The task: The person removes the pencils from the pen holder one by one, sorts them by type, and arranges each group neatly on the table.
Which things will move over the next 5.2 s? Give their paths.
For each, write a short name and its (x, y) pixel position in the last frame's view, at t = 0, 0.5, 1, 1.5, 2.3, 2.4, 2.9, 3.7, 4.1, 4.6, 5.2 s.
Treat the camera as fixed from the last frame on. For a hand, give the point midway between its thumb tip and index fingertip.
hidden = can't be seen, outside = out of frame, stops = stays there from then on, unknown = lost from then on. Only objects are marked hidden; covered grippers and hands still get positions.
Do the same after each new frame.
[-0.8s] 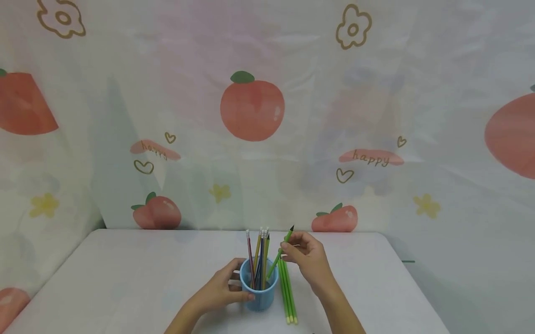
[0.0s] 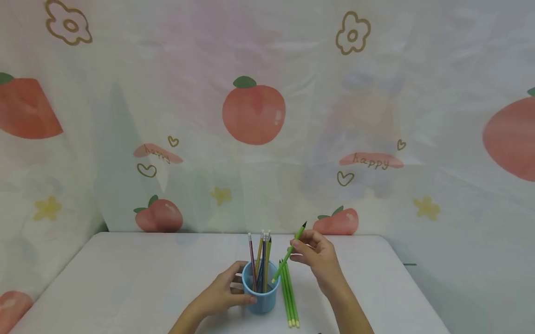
green pencil: (289, 252) (293, 249) (296, 249) (301, 244) (309, 249) (308, 251) (305, 258) (301, 272) (302, 276) (301, 285) (295, 295)
right hand: (303, 240) (308, 238) (312, 237) (318, 231) (324, 234) (323, 236) (317, 242) (309, 252) (308, 257) (306, 264) (305, 271)

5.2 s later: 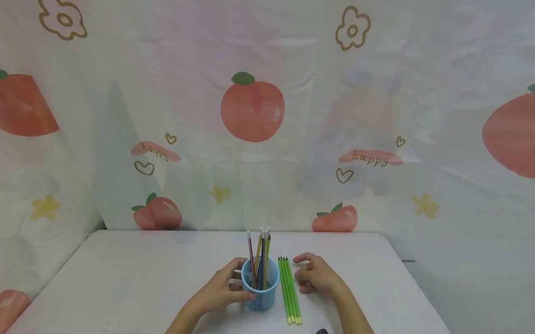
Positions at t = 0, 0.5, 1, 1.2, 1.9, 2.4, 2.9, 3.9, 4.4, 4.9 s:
green pencil: (267, 260) (267, 260) (267, 260) (267, 260) (266, 260) (268, 263) (273, 261) (284, 254) (293, 248) (300, 247)
right hand: (304, 268) (300, 261) (282, 248) (278, 250) (277, 252) (277, 257) (284, 252) (297, 242) (306, 237) (312, 234)

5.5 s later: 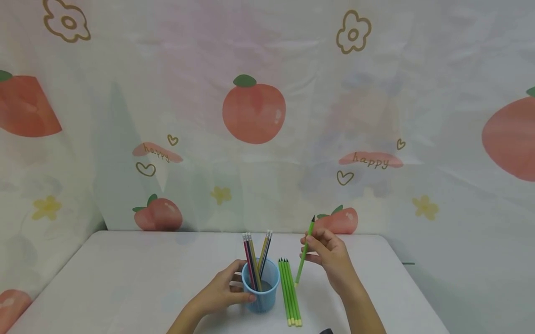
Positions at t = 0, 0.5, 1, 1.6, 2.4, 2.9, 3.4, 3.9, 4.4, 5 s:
green pencil: (305, 250) (305, 253) (306, 258) (305, 264) (303, 270) (304, 273) (304, 277) (303, 281) (304, 285) (301, 299)
right hand: (316, 237) (315, 240) (313, 243) (311, 246) (309, 250) (309, 253) (309, 256) (308, 260) (307, 264) (306, 268)

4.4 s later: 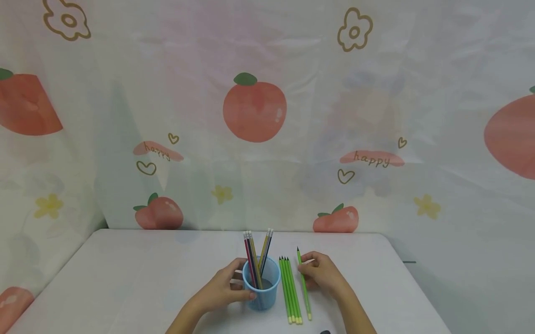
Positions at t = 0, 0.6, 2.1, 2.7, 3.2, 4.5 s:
green pencil: (304, 284) (301, 299) stops
red striped pencil: (249, 260) (249, 260) (250, 261) (250, 261) (244, 256) (240, 250)
left hand: (264, 276) (264, 276) (260, 254) (259, 255) (254, 250) (250, 241)
right hand: (308, 263) (307, 266) (277, 274) stops

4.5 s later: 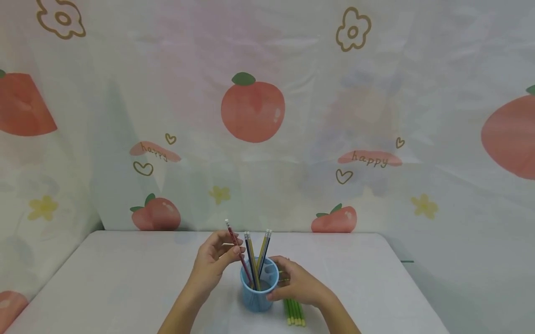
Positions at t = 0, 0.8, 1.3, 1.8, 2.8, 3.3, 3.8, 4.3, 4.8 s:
red striped pencil: (239, 251) (226, 248) (219, 252) (214, 256) (210, 269) (208, 274) (205, 282) (203, 287) (217, 288)
left hand: (249, 242) (236, 236) (229, 235) (225, 239) (223, 250) (222, 255) (221, 262) stops

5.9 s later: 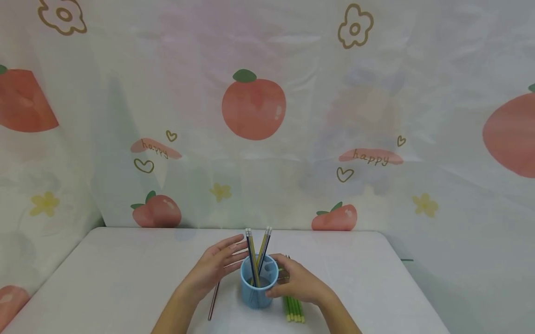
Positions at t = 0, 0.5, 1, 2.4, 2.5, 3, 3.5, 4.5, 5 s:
dark blue striped pencil: (251, 257) (247, 260) (247, 261) (241, 262) (240, 262) (237, 259) (233, 253) (224, 247) (216, 248)
left hand: (250, 240) (248, 241) (248, 243) (250, 251) (248, 250) (243, 244) (236, 235) (222, 226) (216, 224)

